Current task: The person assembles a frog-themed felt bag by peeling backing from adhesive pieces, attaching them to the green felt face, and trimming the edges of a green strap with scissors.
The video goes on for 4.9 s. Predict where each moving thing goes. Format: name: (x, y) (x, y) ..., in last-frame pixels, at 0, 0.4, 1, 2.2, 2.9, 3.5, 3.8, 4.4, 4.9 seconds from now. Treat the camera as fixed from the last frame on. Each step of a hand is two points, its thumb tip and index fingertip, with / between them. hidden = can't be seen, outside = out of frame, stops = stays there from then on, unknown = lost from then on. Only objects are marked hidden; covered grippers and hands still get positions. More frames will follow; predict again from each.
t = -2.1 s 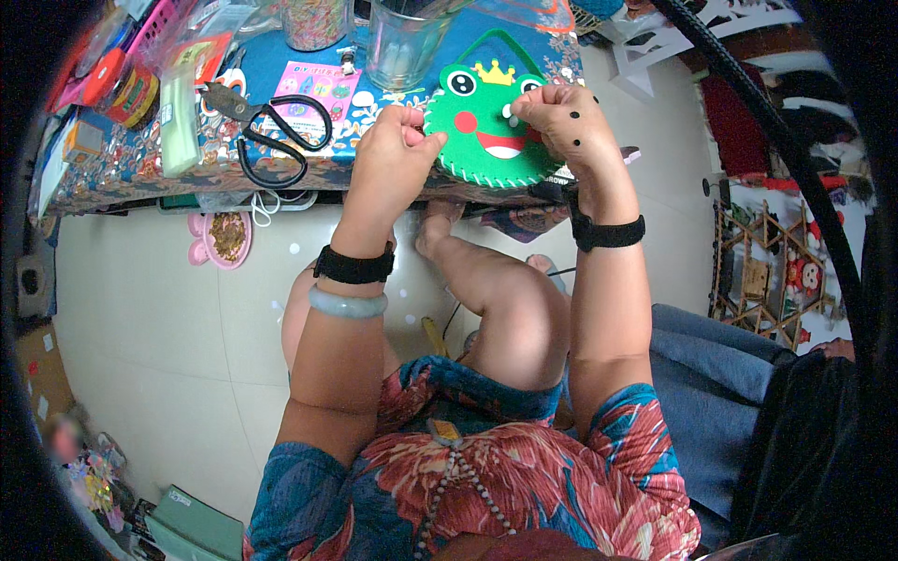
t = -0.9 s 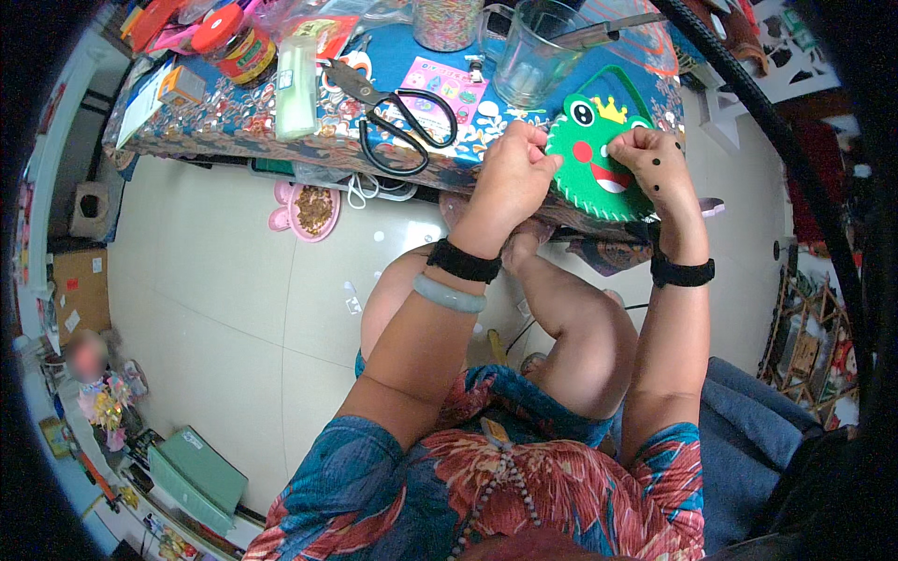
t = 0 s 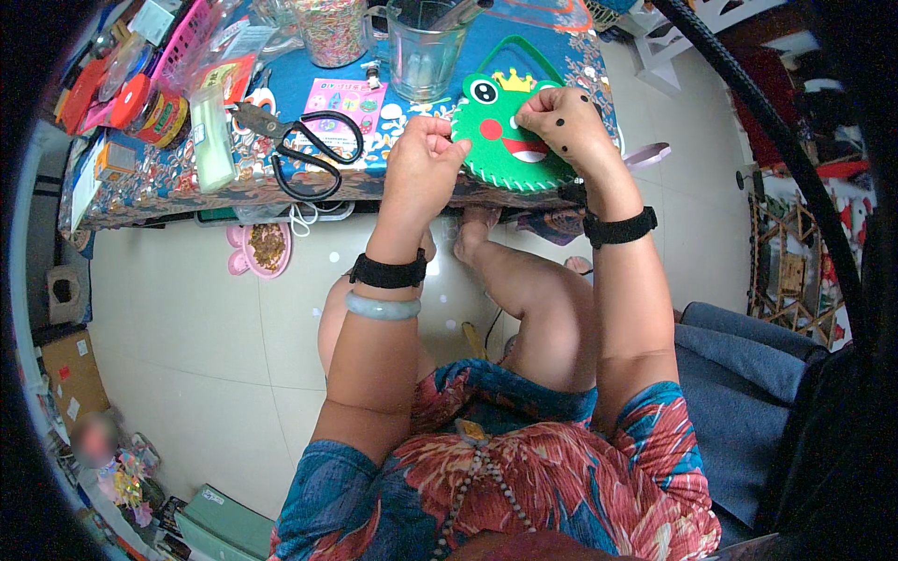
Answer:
green felt frog bag: (514, 132) (514, 132) (514, 132) (514, 132) (514, 132) (527, 140) (519, 153) (521, 160) (527, 153)
small pale oval felt nostril piece: (514, 122) (512, 122) (528, 114) (511, 127) (517, 124) (514, 134) (504, 148) (508, 154) (511, 146)
left hand: (466, 144)/(449, 131) (466, 145)/(448, 132) (467, 144)/(449, 130) (466, 143)/(449, 131) (461, 145)/(446, 133) (492, 143)/(429, 94) (504, 152)/(418, 85) (498, 131)/(445, 95) (470, 115)/(465, 106)
right hand: (513, 115)/(521, 120) (512, 118)/(522, 121) (535, 105)/(539, 113) (513, 121)/(528, 119) (597, 109)/(599, 108) (569, 125)/(571, 100) (564, 138)/(570, 105) (541, 150)/(585, 100) (598, 130)/(577, 123)

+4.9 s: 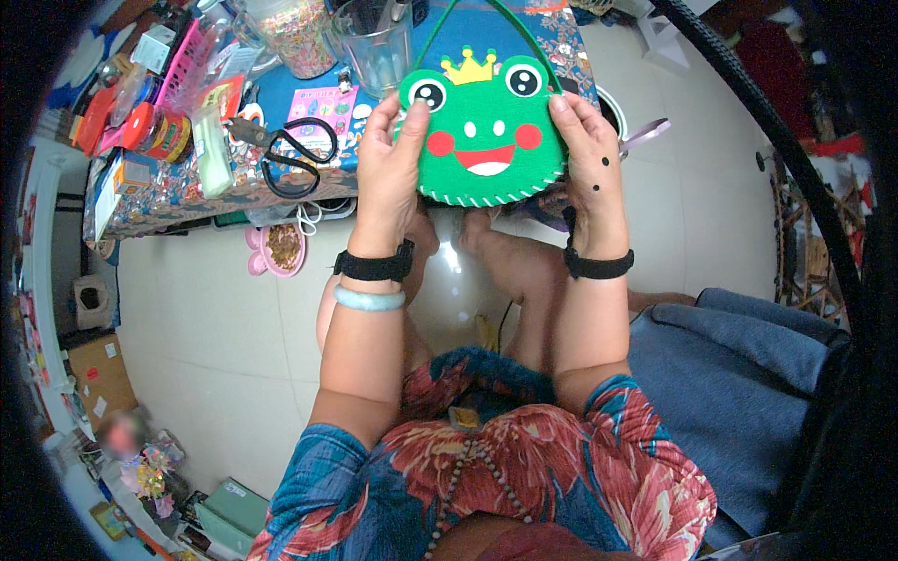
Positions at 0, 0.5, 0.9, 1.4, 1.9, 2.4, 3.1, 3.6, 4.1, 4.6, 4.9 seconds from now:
green felt frog bag: (484, 133) (484, 129) (494, 102) (444, 116) (230, 145) (238, 161) (345, 138) (350, 151) (336, 153) (364, 160) (366, 166)
large black scissors: (275, 144) (275, 144) (275, 144) (275, 144) hidden hidden (398, 197) (430, 228) (584, 263) (430, 272) (430, 268)
small pale oval felt nostril piece: (470, 129) (472, 127) (488, 94) (437, 101) (218, 131) (232, 149) (299, 152) (354, 159) (343, 163) (365, 176) (367, 182)
left hand: (418, 104)/(422, 97) (395, 104)/(420, 95) (458, 144)/(447, 107) (423, 172)/(412, 124) (208, 203)/(214, 171) (196, 212)/(209, 182) (272, 169)/(319, 150) (335, 199)/(306, 165) (328, 204)/(297, 159) (340, 211)/(321, 157) (345, 211)/(327, 158)
right hand: (556, 100)/(539, 98) (563, 96)/(541, 91) (578, 95)/(556, 88) (514, 154)/(501, 129) (377, 133)/(377, 118) (327, 150)/(317, 121) (423, 166)/(421, 125) (458, 195)/(458, 137) (574, 277)/(590, 225) (490, 301)/(477, 265) (479, 298)/(470, 257)

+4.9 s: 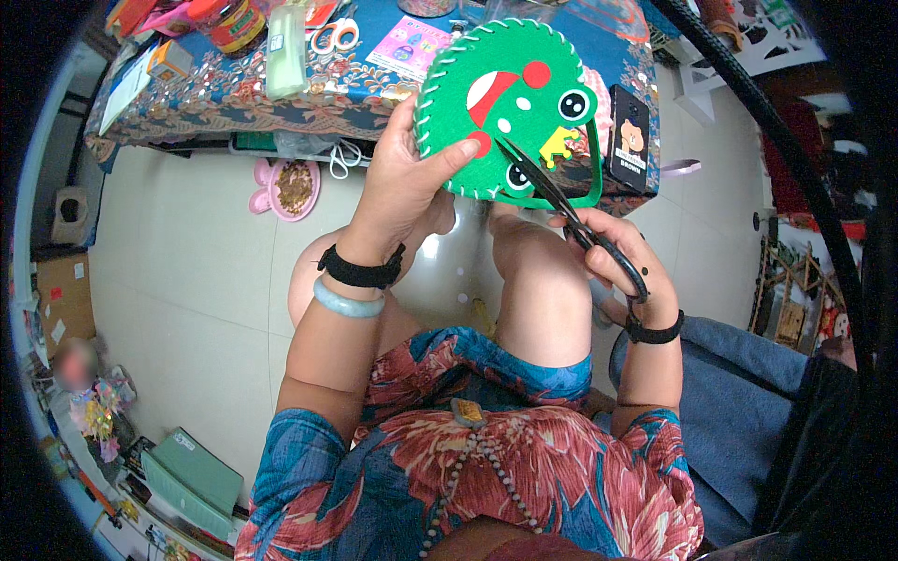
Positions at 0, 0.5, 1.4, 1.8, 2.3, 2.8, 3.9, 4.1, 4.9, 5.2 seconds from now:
green felt frog bag: (504, 111) (511, 114) (518, 122) (523, 123) (525, 128) (526, 132) (520, 122) stops
large black scissors: (572, 217) (575, 214) (585, 225) (591, 222) (588, 236) (591, 228) (584, 232) stops
small pale oval felt nostril piece: (504, 125) (509, 128) (515, 140) (522, 141) (522, 145) (523, 148) (516, 139) stops
right hand: (592, 259)/(558, 227) (585, 252)/(557, 215) (601, 255)/(568, 227) (610, 248)/(576, 225) (609, 263)/(575, 237) (609, 253)/(575, 233) (601, 256)/(567, 243) (599, 252)/(566, 239) (594, 254)/(562, 229) (595, 253)/(563, 230)

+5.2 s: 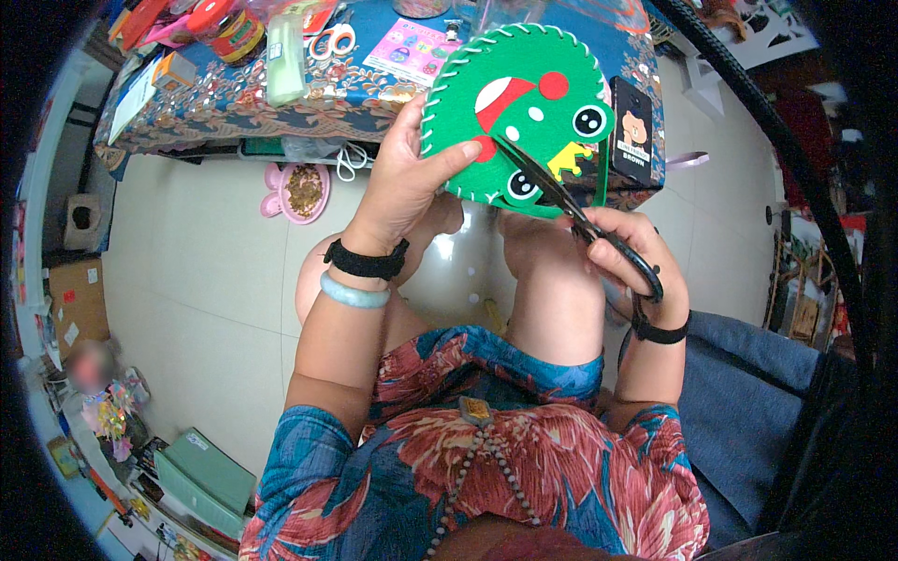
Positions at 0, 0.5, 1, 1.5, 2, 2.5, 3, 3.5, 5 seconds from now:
green felt frog bag: (515, 116) (515, 116) (516, 119) (495, 99) (513, 89) (553, 117) (445, 108) (397, 126) (377, 263)
large black scissors: (581, 219) (582, 220) (583, 220) (670, 175) (628, 117) (636, 116) stops
small pale oval felt nostril piece: (512, 133) (510, 134) (511, 136) (492, 112) (512, 104) (553, 97) (436, 106) (382, 130) (364, 273)
left hand: (481, 144)/(468, 92) (482, 145)/(468, 92) (482, 147)/(463, 90) (463, 128)/(450, 85) (480, 122)/(471, 82) (500, 160)/(493, 114) (383, 101)/(386, 87) (317, 129)/(322, 109) (357, 264)/(304, 197)
right hand: (594, 246)/(564, 224) (595, 248)/(566, 225) (598, 247)/(568, 227) (658, 150)/(657, 150) (643, 137)/(643, 128) (621, 153)/(609, 125) (585, 135)/(576, 114) (521, 247)/(523, 208) (709, 378)/(734, 326)

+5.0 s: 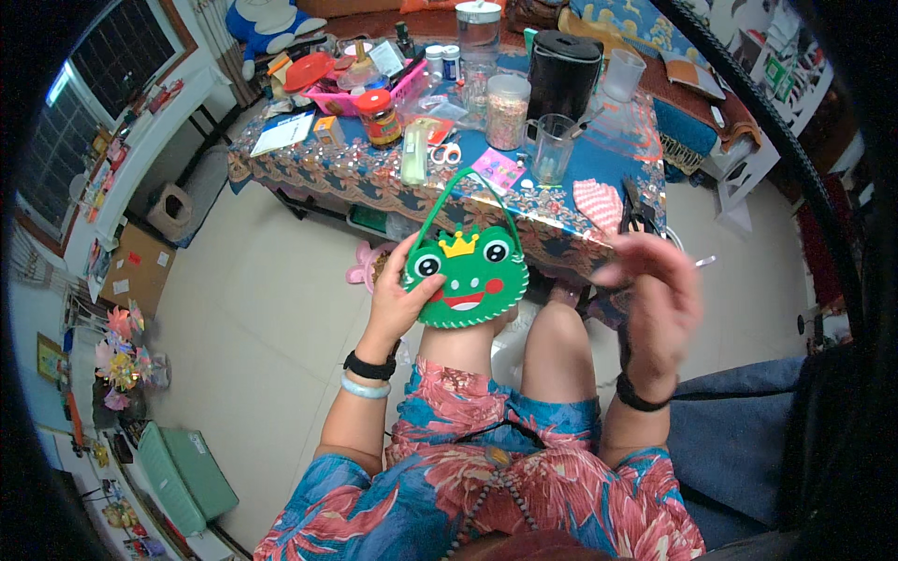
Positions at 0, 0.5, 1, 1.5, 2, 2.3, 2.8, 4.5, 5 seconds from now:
green felt frog bag: (464, 280) (488, 241) (534, 189) (529, 196) (552, 202) (571, 220) (558, 220) (554, 218) (583, 203)
small pale oval felt nostril piece: (455, 285) (478, 245) (500, 221) (520, 199) hidden hidden hidden hidden hidden
left hand: (453, 276)/(431, 230) (462, 238)/(444, 208) (518, 188)/(499, 157) (485, 169)/(494, 167) (532, 221)/(511, 185) (550, 259)/(534, 206) (532, 248)/(512, 199) (534, 246)/(513, 195) (539, 228)/(536, 196)
right hand: (644, 290)/(638, 248) (723, 475)/(707, 437) (526, 213)/(520, 184) (585, 192)/(583, 182) (576, 236)/(570, 209) (601, 238)/(599, 216) (576, 266)/(570, 245) (582, 246)/(582, 225) (611, 208)/(612, 197)

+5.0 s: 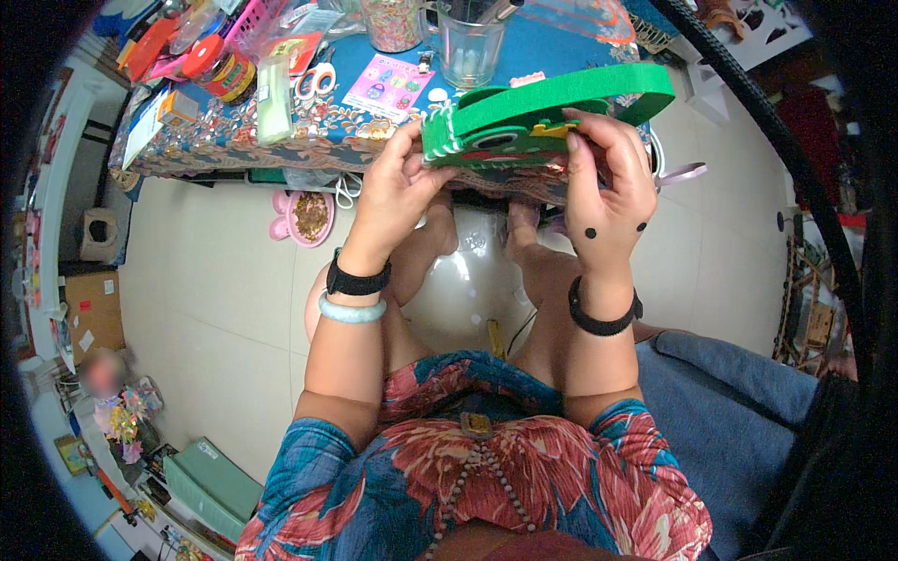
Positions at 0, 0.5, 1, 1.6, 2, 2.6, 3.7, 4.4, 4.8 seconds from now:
green felt frog bag: (516, 133) (499, 141) (502, 124) (494, 128) (513, 150) (501, 158) (509, 154) (517, 149) (519, 146)
small pale oval felt nostril piece: hidden hidden hidden (486, 135) (500, 155) (499, 154) (500, 152) (507, 145) (507, 141)
left hand: (452, 173)/(441, 124) (431, 161)/(419, 119) (442, 164)/(429, 127) (441, 174)/(431, 144) (449, 171)/(451, 153) (444, 163)/(447, 142) (446, 163)/(445, 136) (452, 162)/(450, 133) (454, 160)/(454, 137)
right hand: (568, 146)/(569, 129) (564, 175)/(556, 147) (458, 223)/(426, 190) (572, 137)/(594, 89) (612, 117)/(588, 100) (557, 124)/(568, 87) (622, 136)/(609, 119) (611, 116)/(593, 98) (603, 117)/(591, 96)

